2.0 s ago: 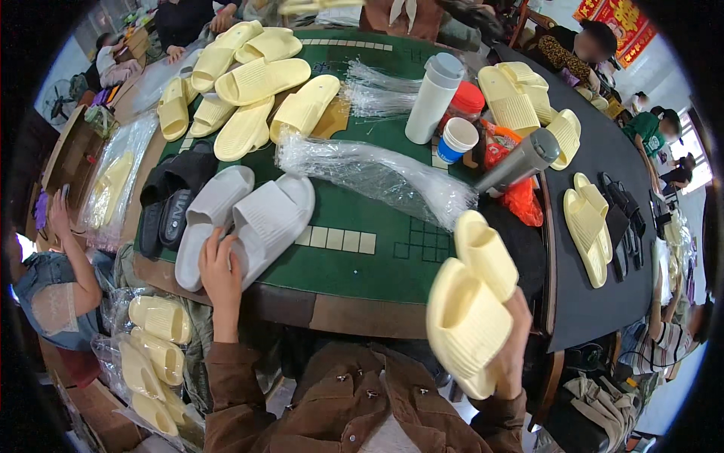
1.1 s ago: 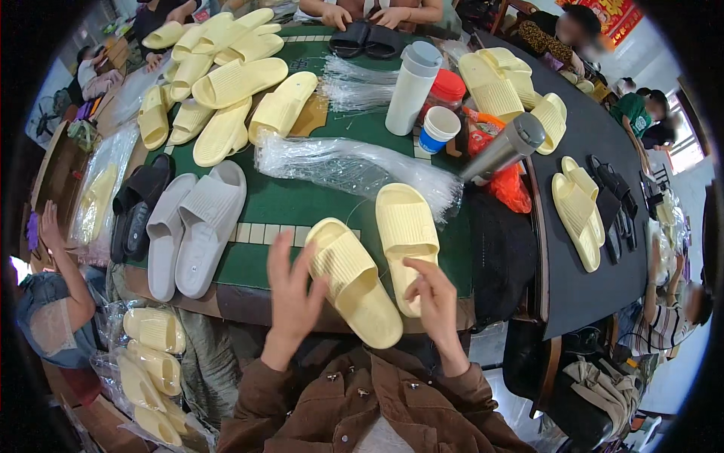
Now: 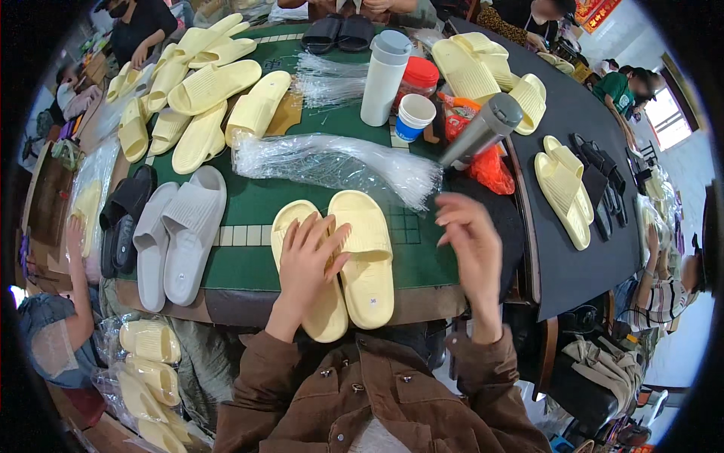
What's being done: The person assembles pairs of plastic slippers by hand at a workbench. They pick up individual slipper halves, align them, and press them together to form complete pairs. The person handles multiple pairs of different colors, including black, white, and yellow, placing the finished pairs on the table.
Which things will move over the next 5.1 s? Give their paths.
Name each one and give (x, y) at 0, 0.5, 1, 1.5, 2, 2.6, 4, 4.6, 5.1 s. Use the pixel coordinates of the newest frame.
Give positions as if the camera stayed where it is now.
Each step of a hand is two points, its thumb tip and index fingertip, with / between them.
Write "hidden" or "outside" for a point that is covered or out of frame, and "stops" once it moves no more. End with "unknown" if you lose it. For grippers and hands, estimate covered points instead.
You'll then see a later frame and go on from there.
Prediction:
yellow slipper: (311, 270) (310, 271) (312, 269) (328, 276) (330, 278) (333, 274) stops
yellow slipper: (364, 258) (364, 258) (364, 258) (364, 258) (364, 258) (364, 258) (364, 258) (364, 258) (395, 263)
thin clear plastic tie: hidden (447, 206) (403, 217) (379, 215) (389, 205) (400, 211) (391, 333) (363, 283) (362, 274)
left hand: (345, 254)/(346, 227) (346, 254)/(345, 229) (345, 253)/(346, 227) (326, 229)/(335, 216) (318, 194)/(306, 177) (355, 276)/(349, 243) (302, 273)/(311, 258) (327, 337)/(336, 326) (364, 305)/(343, 266)
right hand: (456, 222)/(446, 219) (483, 206)/(482, 201) (427, 219)/(425, 217) (417, 207)/(416, 204) (422, 205)/(420, 205) (422, 207)/(421, 205) (428, 340)/(417, 344) (405, 294)/(398, 289) (380, 283)/(381, 271)

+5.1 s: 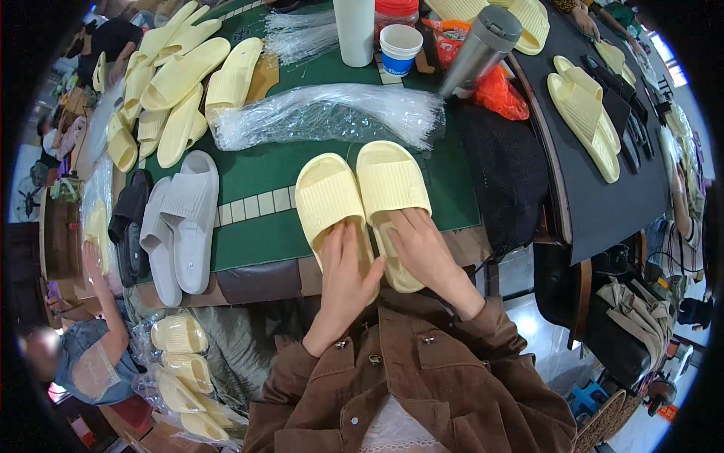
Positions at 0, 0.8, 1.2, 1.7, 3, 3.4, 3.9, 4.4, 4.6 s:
thin clear plastic tie: (371, 226) (363, 205) (351, 153) (351, 156) (352, 152) stops
left hand: (378, 260)/(349, 221) (378, 223)/(359, 224) (379, 214)/(361, 223) (381, 213)/(360, 223) (350, 163)/(346, 156) (341, 159)/(341, 154) stops
right hand: (392, 234)/(391, 220) (385, 231)/(380, 205) (393, 153)/(387, 134) (349, 138)/(339, 135) (356, 139)/(351, 137) (356, 137)/(349, 132) (355, 141)/(348, 140) stops

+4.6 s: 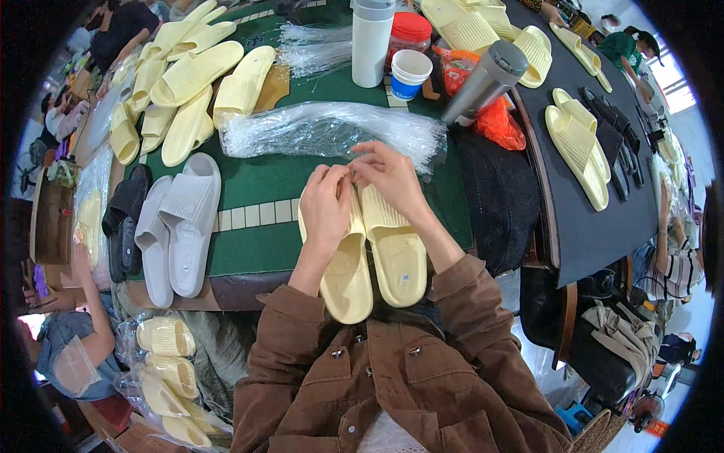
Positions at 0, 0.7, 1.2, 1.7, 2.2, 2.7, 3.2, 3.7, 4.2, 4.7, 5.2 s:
yellow slipper: (342, 251) (342, 251) (342, 251) (342, 251) (342, 251) (335, 239) (228, 240) (215, 231) stops
yellow slipper: (395, 237) (395, 237) (395, 237) (395, 237) (395, 237) (397, 230) (281, 230) (268, 223) (263, 226) stops
yellow slipper: (577, 155) (577, 155) (571, 151) (564, 166) (562, 239) (555, 232) (553, 243) (378, 241) (337, 244) (338, 232) (341, 245)
yellow slipper: (580, 118) (580, 118) (582, 119) (577, 132) (578, 189) (584, 198) (585, 202) (426, 190) (390, 215) (392, 219) (396, 234)
thin clear plastic tie: (350, 169) (348, 188) (349, 188) (346, 185) hidden hidden hidden hidden hidden hidden hidden
left hand: (346, 178)/(346, 174) (341, 179)/(341, 175) (341, 179)/(342, 177) (341, 179)/(342, 176) (354, 247)/(360, 234) (392, 270)/(384, 236) (263, 251)/(257, 233) (251, 242)/(244, 223) (311, 260)/(300, 228) (332, 227)/(340, 195) (340, 241)/(345, 210)
right hand: (357, 162)/(352, 156) (448, 143)/(441, 141) (597, 161)/(601, 157) (587, 165)/(588, 157) (581, 228)/(584, 215) (578, 225)/(581, 210) (573, 234)/(574, 218) (414, 231)/(420, 215) (407, 245)/(403, 213) (421, 220)/(422, 188) (457, 213)/(458, 187)

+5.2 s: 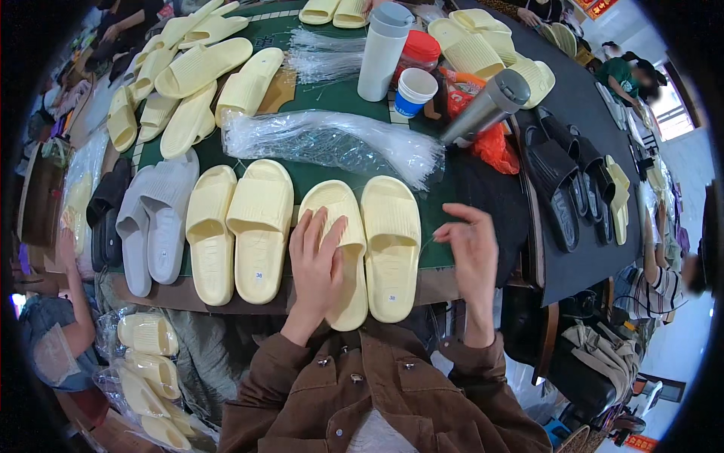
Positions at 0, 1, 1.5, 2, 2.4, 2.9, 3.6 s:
left hand: (336, 250)/(343, 220) (333, 250)/(343, 220) (338, 254)/(340, 222) (362, 238)/(370, 211) (381, 229)/(376, 186) (367, 229)/(367, 209) (367, 231)/(366, 213)
right hand: (453, 231)/(456, 206) (426, 187)/(425, 179) (425, 186)/(428, 187) (427, 185)/(430, 187) (418, 204)/(426, 202) (581, 347)/(591, 294) unknown

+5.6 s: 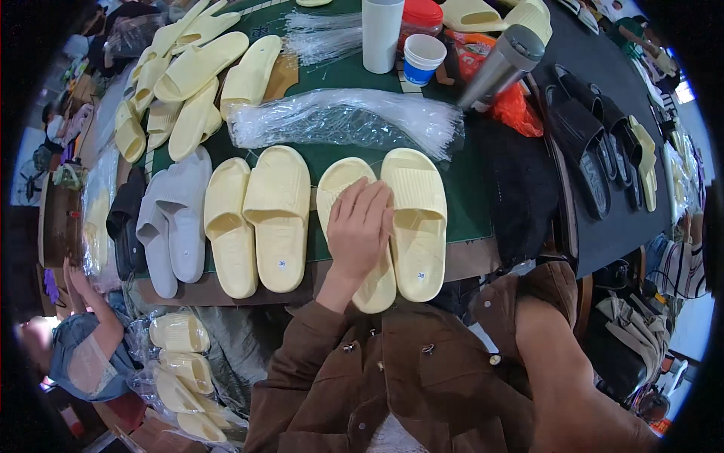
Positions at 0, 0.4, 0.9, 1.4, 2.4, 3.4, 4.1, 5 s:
thin clear plastic tie: hidden hidden hidden hidden (375, 230) (460, 212) (400, 321) (385, 248)
left hand: (386, 207)/(384, 189) (386, 207)/(383, 188) (385, 207)/(383, 189) (388, 208)/(384, 187) (387, 216)/(380, 185) (374, 224)/(377, 192) (372, 264)/(378, 250) (350, 304)/(356, 292)

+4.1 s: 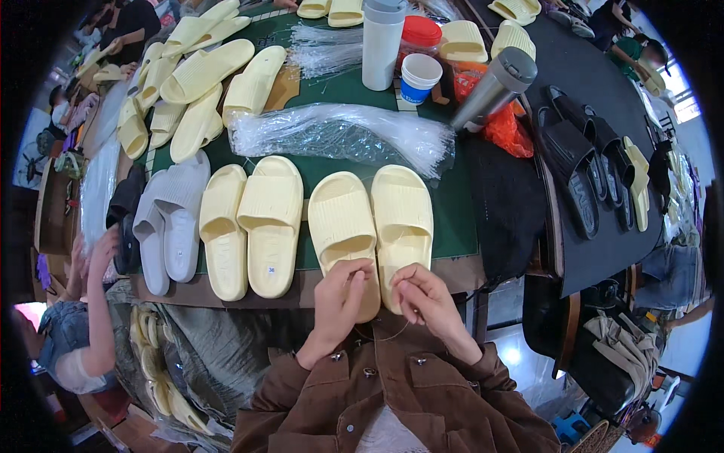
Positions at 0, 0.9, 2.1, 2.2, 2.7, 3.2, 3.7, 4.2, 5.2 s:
thin clear plastic tie: (385, 333) (374, 261) (378, 236) (380, 232) (372, 171) (356, 163) (365, 169) (360, 166) (359, 173)
left hand: (361, 276)/(367, 262) (337, 312)/(343, 301) (391, 245)/(368, 248) (392, 241)/(370, 248) (392, 241)/(368, 247) (396, 240)/(370, 249) (392, 254)/(370, 244) (358, 185)/(357, 169) (355, 179)/(359, 180)
right hand: (401, 283)/(393, 278) (404, 263)/(402, 245) (414, 242)/(410, 227) (424, 204)/(420, 195) (382, 165)/(378, 160) (358, 152)/(345, 143) (374, 165)/(368, 161) stops

